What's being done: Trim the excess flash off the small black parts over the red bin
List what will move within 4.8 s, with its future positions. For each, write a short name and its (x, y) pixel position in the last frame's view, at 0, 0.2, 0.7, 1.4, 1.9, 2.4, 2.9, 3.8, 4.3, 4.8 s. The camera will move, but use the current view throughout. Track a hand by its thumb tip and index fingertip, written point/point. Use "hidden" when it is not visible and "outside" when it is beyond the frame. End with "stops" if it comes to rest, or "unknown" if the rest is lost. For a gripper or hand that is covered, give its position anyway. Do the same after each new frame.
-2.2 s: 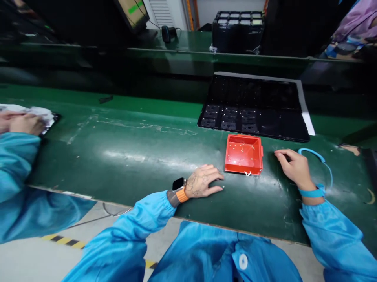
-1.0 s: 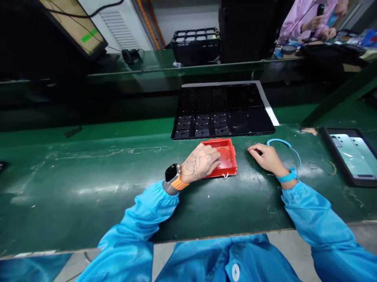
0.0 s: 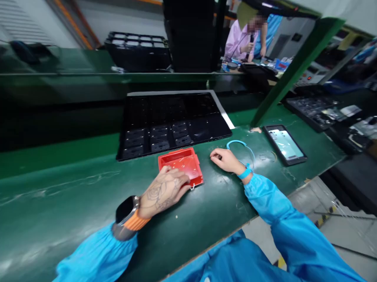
red plastic bin: (181, 168) (181, 168) (181, 168) (180, 170) (177, 180) (188, 189) stops
left hand: (191, 184)/(187, 186) (190, 184)/(187, 187) (192, 185)/(189, 186) (187, 177)/(186, 181) (180, 167)/(180, 173) (196, 22)/(191, 44) (247, 2)/(243, 16) outside/(238, 16) (203, 111)/(200, 110) (152, 172)/(150, 166)
right hand: (213, 158)/(212, 160) (212, 158)/(211, 160) (213, 158)/(211, 160) (196, 184)/(195, 183) (199, 175)/(199, 177) (262, 27)/(258, 40) (267, 11)/(266, 19) (262, 5)/(259, 16) (282, 88)/(281, 98) (280, 160)/(276, 160)

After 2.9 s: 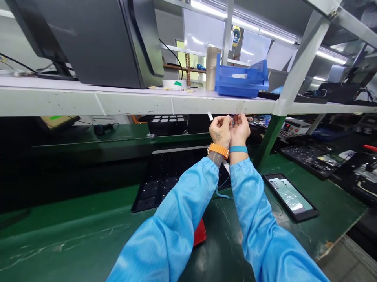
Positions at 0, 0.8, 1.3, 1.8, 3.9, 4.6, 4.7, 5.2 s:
red plastic bin: (200, 231) (200, 231) (200, 231) (200, 231) (188, 230) (165, 236) stops
small black plastic part: (15, 219) (15, 219) (15, 219) hidden (64, 211) (154, 181) (154, 181) (148, 185)
left hand: (229, 115)/(228, 119) (227, 112)/(226, 117) (207, 170)/(205, 168) (160, 225)/(158, 218) (68, 208)/(60, 208) (164, 180)/(160, 173) (165, 180)/(165, 173) (165, 183)/(172, 178)
right hand: (242, 113)/(242, 116) (238, 111)/(238, 114) (260, 150)/(263, 155) (286, 210)/(283, 210) (205, 218)/(203, 203) (174, 174)/(171, 173) (173, 174)/(170, 175) (171, 180)/(165, 183)

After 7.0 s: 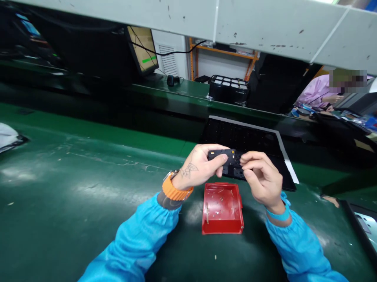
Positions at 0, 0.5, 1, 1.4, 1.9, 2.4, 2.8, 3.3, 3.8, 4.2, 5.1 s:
small black plastic part: (221, 156) (225, 158) (225, 160) (243, 169) (241, 170) (241, 169) (223, 156) (224, 157) (225, 156) (225, 157) (240, 164)
left hand: (231, 157)/(234, 153) (233, 160)/(237, 157) (232, 163)/(235, 158) (241, 174)/(247, 165) (236, 173)/(247, 164) (240, 175)/(248, 167) (228, 160)/(229, 150) (228, 159)/(227, 150) (229, 159)/(228, 149) (229, 159)/(229, 149) (239, 168)/(246, 160)
right hand: (244, 171)/(242, 174) (241, 167)/(231, 158) (245, 184)/(244, 191) (243, 175)/(234, 170) (239, 177)/(231, 171) (242, 177)/(233, 176) (245, 186)/(252, 191) (231, 207)/(234, 208) (230, 206)/(232, 209) (234, 207)/(230, 211) (248, 163)/(247, 163)

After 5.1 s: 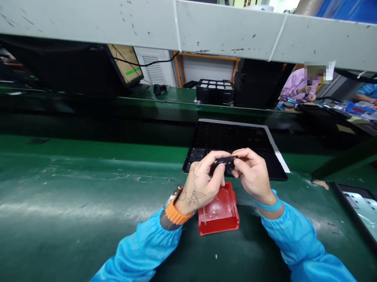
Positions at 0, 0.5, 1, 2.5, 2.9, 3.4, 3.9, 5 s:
small black plastic part: (225, 161) (224, 159) (225, 164) (234, 167) (235, 171) (235, 172) (234, 175) (226, 171)
left hand: (224, 164)/(230, 156) (223, 162)/(227, 155) (226, 164)/(230, 157) (226, 173)/(236, 175) (227, 178)/(238, 178) (227, 179)/(240, 180) (228, 176)/(240, 175) (227, 169)/(231, 165)
right hand: (233, 159)/(233, 159) (230, 162)/(230, 158) (234, 158)/(234, 161) (241, 164)/(242, 161) (243, 168)/(244, 165) (244, 172)/(245, 168) (244, 172)/(243, 170) (236, 169)/(237, 169)

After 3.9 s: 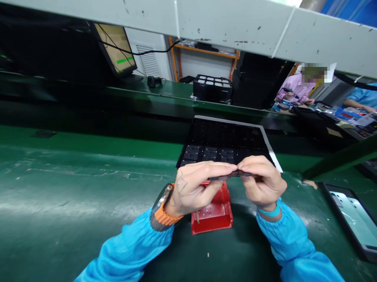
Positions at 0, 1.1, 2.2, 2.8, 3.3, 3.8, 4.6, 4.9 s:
small black plastic part: (231, 175) (222, 170) (228, 168) (225, 166) (224, 167) (220, 169) (217, 170) (220, 173)
left hand: (225, 175)/(236, 175) (223, 168)/(227, 164) (230, 167)/(230, 164) (220, 159)/(227, 156) (218, 158)/(225, 158) (215, 160)/(218, 163) (220, 168)/(224, 153) (223, 174)/(227, 161)
right hand: (241, 172)/(240, 170) (233, 168)/(233, 169) (239, 163)/(241, 168) (235, 159)/(236, 164) (234, 161)/(236, 166) (229, 164)/(231, 172) (225, 166)/(224, 168) (226, 170)/(226, 175)

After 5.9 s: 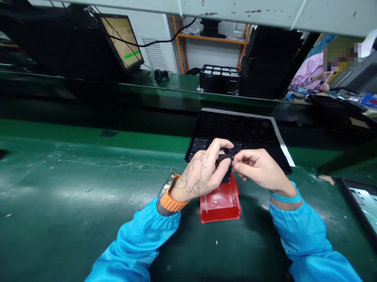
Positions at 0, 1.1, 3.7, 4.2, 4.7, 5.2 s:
small black plastic part: (226, 164) (218, 156) hidden hidden hidden hidden
small black plastic part: (108, 133) (108, 133) hidden (135, 136) (171, 123) (237, 138)
left hand: (227, 160)/(231, 148) (221, 151)/(224, 146) (135, 135)/(125, 134) (135, 136)/(127, 135) (171, 121)/(168, 119) (235, 140)/(232, 131)
right hand: (233, 168)/(233, 171) (225, 169)/(228, 173) unknown

